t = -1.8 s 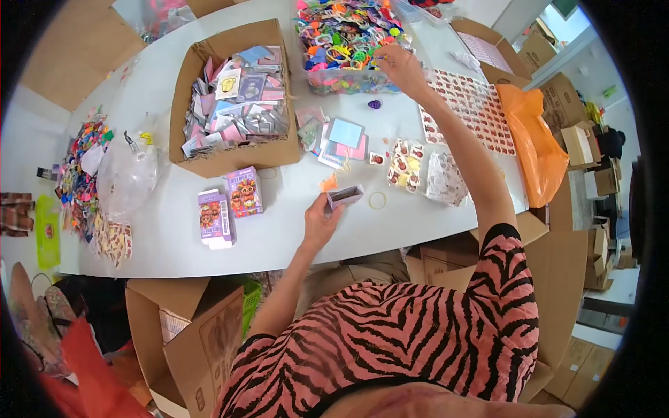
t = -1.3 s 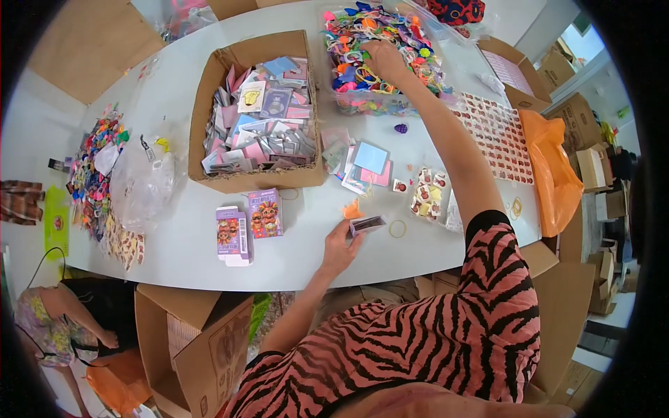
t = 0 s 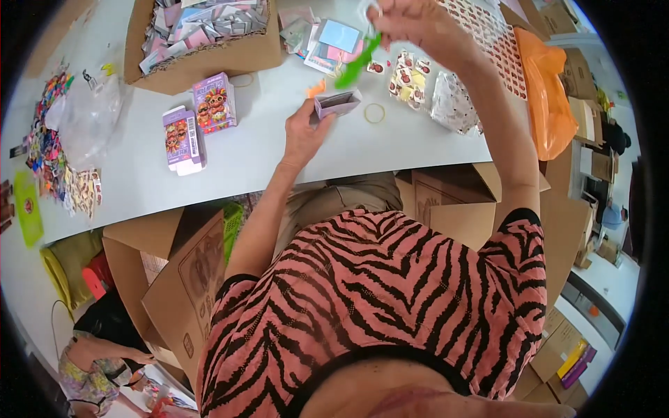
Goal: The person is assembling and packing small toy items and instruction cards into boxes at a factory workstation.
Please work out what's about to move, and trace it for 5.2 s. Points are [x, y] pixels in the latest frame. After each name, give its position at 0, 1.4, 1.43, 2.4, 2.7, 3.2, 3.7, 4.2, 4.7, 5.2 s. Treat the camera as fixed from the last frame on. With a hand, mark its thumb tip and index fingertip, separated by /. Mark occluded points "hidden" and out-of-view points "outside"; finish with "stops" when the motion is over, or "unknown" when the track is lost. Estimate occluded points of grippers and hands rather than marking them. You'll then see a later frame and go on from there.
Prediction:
purple cartoon toy box: [338, 103] [339, 110] [339, 111] [337, 108] [339, 106] [341, 105] [339, 105] [339, 106] [343, 100] [346, 144]
green toy keychain: [358, 61] [350, 88] [351, 88] [351, 93] [346, 93] [341, 100] [336, 100] [340, 99] [343, 98] hidden
left hand: [331, 116]/[322, 106] [336, 123]/[329, 107] [336, 122]/[328, 108] [338, 117]/[330, 103] [338, 117]/[330, 102] [339, 117]/[330, 102] [339, 116]/[328, 103] [338, 117]/[330, 104] [335, 115]/[329, 101] [339, 153]/[315, 115]
right hand: [377, 20]/[369, 20] [362, 106]/[358, 99] [362, 106]/[357, 99] [355, 112]/[346, 100] [354, 112]/[351, 103] [364, 103]/[356, 93] [356, 103]/[349, 97] [350, 125]/[338, 108] [368, 104]/[362, 84] [362, 142]/[365, 108]

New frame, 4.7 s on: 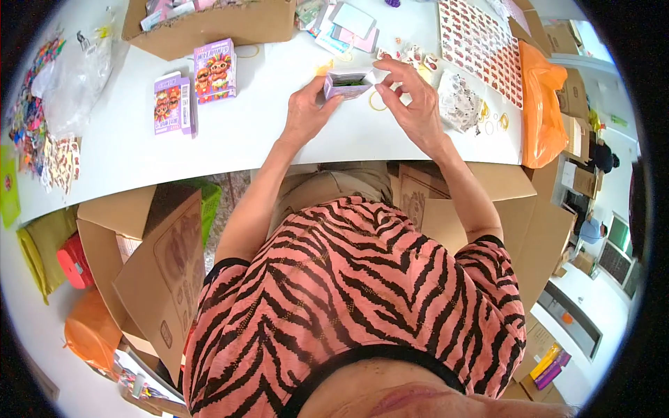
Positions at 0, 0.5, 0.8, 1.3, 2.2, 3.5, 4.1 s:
purple cartoon toy box: [348, 84] [353, 127] [356, 157] [356, 189] [359, 203] [368, 203] [366, 203]
left hand: [338, 98]/[333, 83] [343, 135]/[321, 94] [345, 160]/[334, 120] [344, 188]/[344, 163] [345, 196]/[347, 179] [355, 185]/[355, 178] [357, 179]/[355, 176]
right hand: [379, 89]/[375, 68] [369, 125]/[376, 92] [370, 154]/[367, 124] [367, 187]/[359, 165] [373, 192]/[368, 180] [379, 189]/[372, 180] [379, 184]/[373, 182]

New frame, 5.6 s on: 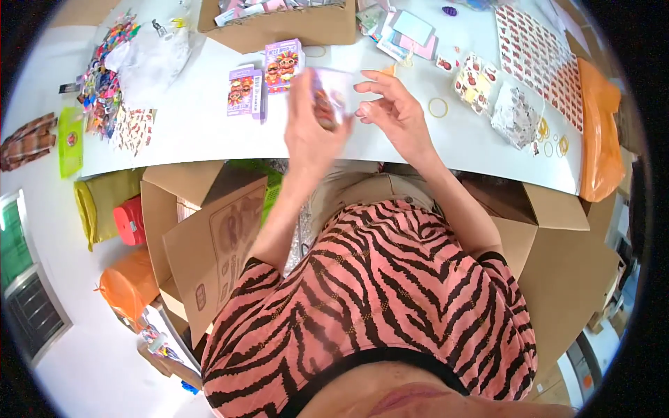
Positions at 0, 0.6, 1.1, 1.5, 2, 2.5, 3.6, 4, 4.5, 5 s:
purple cartoon toy box: [329, 98] [279, 57] stops
purple cartoon toy box: [244, 93] [244, 93] [242, 86] [251, 95] [383, 136] [409, 120] [411, 117] [407, 105] stops
left hand: [355, 119]/[312, 74] [272, 65]/[234, 54] [259, 95]/[224, 83] [267, 103]/[224, 79] [378, 130]/[375, 89] [417, 140]/[409, 96] [417, 139]/[400, 90] [417, 120]/[370, 61] [410, 120]/[380, 60] [409, 120]/[387, 62]
right hand: [364, 104]/[360, 87] [389, 126]/[382, 118] unknown

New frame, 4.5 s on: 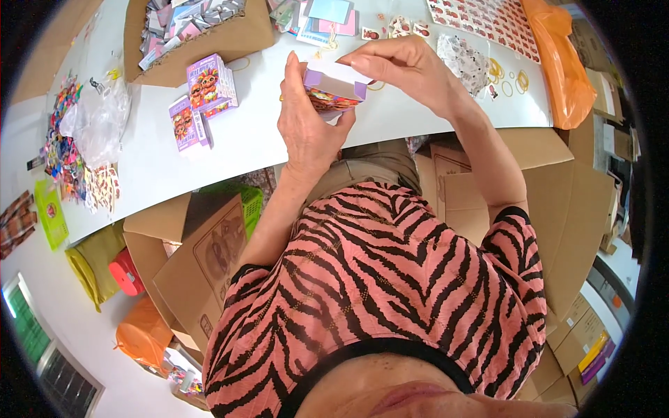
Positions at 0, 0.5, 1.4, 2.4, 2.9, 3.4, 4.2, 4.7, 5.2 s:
purple cartoon toy box: [334, 88] [336, 91] [329, 83] [345, 123] [340, 123] [358, 118] [320, 83] stops
light blue card packet: [329, 9] [329, 9] [329, 9] [329, 9] [329, 9] [329, 9] [329, 7] outside [313, 75]
left hand: [345, 102]/[290, 56] [346, 102]/[298, 54] [343, 93]/[290, 47] [354, 111]/[324, 87] [352, 105]/[323, 90] [322, 128]/[343, 99] [319, 99]/[312, 83] stops
right hand: [356, 66]/[339, 67] [350, 80]/[333, 69] [357, 74]/[345, 64] [359, 100]/[350, 84] [352, 98]/[341, 85] [355, 87]/[344, 83] [340, 5]/outside [348, 3]/outside [334, 62]/[308, 59]

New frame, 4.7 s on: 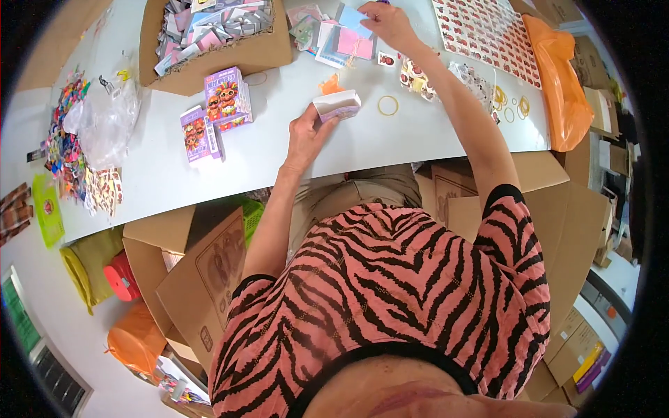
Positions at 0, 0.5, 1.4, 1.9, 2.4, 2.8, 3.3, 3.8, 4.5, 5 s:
purple cartoon toy box: [338, 107] [337, 106] [330, 111] [326, 113] [322, 107] [333, 108] [329, 110] [326, 111] [323, 106] [321, 106]
light blue card packet: [355, 20] [334, 100] hidden hidden hidden hidden hidden hidden [324, 104] [322, 104]
left hand: [334, 120]/[328, 106] [332, 119]/[327, 104] [328, 120]/[320, 119] [331, 119]/[325, 109] [328, 121]/[324, 108] [330, 119]/[324, 106] [332, 120]/[327, 105] [333, 121]/[325, 108] [324, 119]/[318, 102] [322, 117]/[315, 103]
right hand: [363, 25]/[359, 10] [355, 88]/[330, 84] [327, 117]/[316, 114] [336, 114]/[313, 106] [348, 103]/[344, 96] [354, 102]/[354, 100] [348, 97]/[350, 99] [343, 102]/[344, 99] [368, 85]/[361, 76] [452, 92]/[453, 84]

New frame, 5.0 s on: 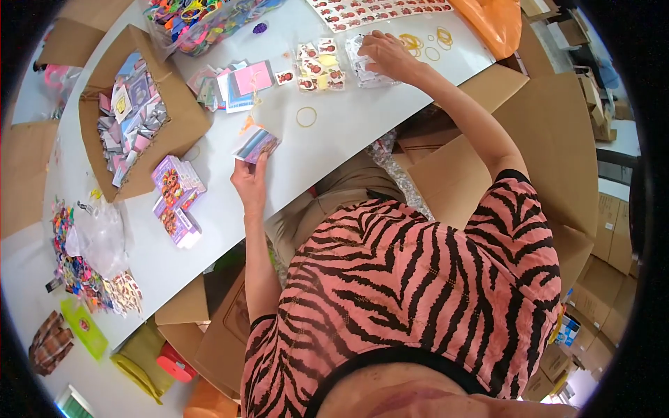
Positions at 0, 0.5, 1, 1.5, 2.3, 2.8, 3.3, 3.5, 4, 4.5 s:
purple cartoon toy box: [256, 145] [256, 145] [261, 140] [262, 143] [260, 142] [261, 140] [264, 139] [265, 143] [269, 132] [271, 144]
light blue card packet: [254, 144] [253, 144] [260, 140] [262, 144] [259, 142] [260, 140] [262, 140] [264, 137] [268, 131] [271, 143]
small clear trinket packet: hidden [364, 60] [302, 90] [255, 139] hidden hidden hidden hidden hidden hidden
small cartoon sticker: hidden hidden hidden hidden hidden [320, 62] [261, 114] hidden hidden hidden
right hand: [368, 65]/[364, 57] [367, 66]/[362, 60] [292, 96]/[289, 92] [261, 135]/[256, 131] [275, 117]/[266, 112] [320, 67]/[310, 57] [270, 105]/[264, 103] [262, 137]/[257, 134] [284, 100]/[271, 90] outside

